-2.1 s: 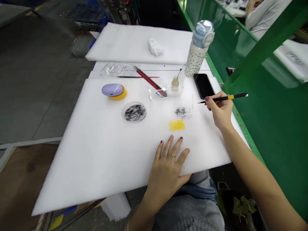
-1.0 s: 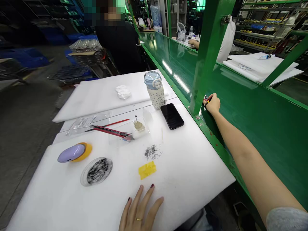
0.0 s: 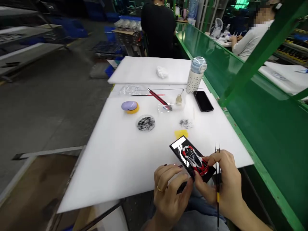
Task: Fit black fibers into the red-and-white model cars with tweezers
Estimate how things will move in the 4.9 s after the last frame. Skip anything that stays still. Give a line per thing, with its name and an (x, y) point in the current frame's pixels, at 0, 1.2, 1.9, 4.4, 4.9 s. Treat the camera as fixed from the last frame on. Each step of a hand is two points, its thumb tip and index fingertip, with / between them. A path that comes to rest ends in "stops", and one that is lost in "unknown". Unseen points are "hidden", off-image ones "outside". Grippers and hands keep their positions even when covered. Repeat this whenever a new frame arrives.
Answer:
black tweezers with yellow band: (218, 183) (191, 96) (199, 133) (197, 114) (197, 113)
red-and-white model car on black base: (192, 159) (171, 163) (170, 163) (170, 155) (169, 154)
thin glue needle with dark ball end: (181, 93) (181, 93) (181, 143) (179, 91) (179, 91)
left hand: (186, 174)/(186, 177) (163, 179)/(165, 176) (168, 182)/(167, 179) (166, 176)/(166, 179) (171, 175)/(166, 180)
right hand: (200, 168)/(208, 167) (181, 89)/(182, 93) (183, 127)/(188, 135) (183, 118)/(191, 120) (184, 117)/(192, 117)

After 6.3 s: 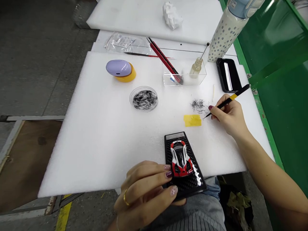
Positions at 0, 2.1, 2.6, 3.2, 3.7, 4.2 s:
black tweezers with yellow band: (227, 101) (230, 93) (224, 92) (232, 99) (227, 100) (225, 114)
right hand: (207, 107)/(217, 108) (203, 96)/(214, 101) (200, 97)/(212, 98) (208, 103)/(219, 106) (205, 105)/(216, 108) (204, 116)/(214, 117)

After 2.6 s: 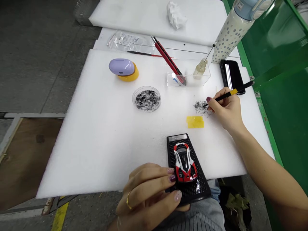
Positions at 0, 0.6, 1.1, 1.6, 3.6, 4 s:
black tweezers with yellow band: (228, 94) (236, 101) (231, 103) (229, 117) (222, 152) (220, 151)
right hand: (203, 98)/(215, 100) (211, 105)/(223, 108) (208, 107)/(219, 110) (209, 119)/(217, 120) (210, 148)/(216, 155) (209, 149)/(215, 155)

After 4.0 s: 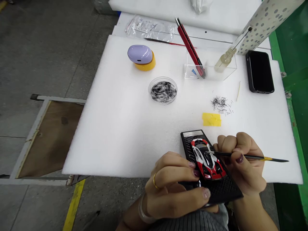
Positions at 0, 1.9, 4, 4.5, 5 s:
black tweezers with yellow band: (248, 157) (250, 157) (256, 175) (258, 176) (277, 178)
right hand: (234, 152)/(240, 160) (233, 155)/(239, 159) (279, 208)/(224, 159) (279, 210)/(226, 158) (282, 175)/(240, 150)

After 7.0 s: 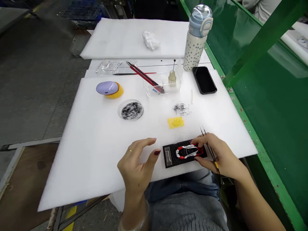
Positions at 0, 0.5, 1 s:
red-and-white model car on black base: (185, 153) (214, 145) (258, 134)
left hand: (158, 148)/(155, 143) (165, 148)/(164, 145) (166, 149)/(165, 145)

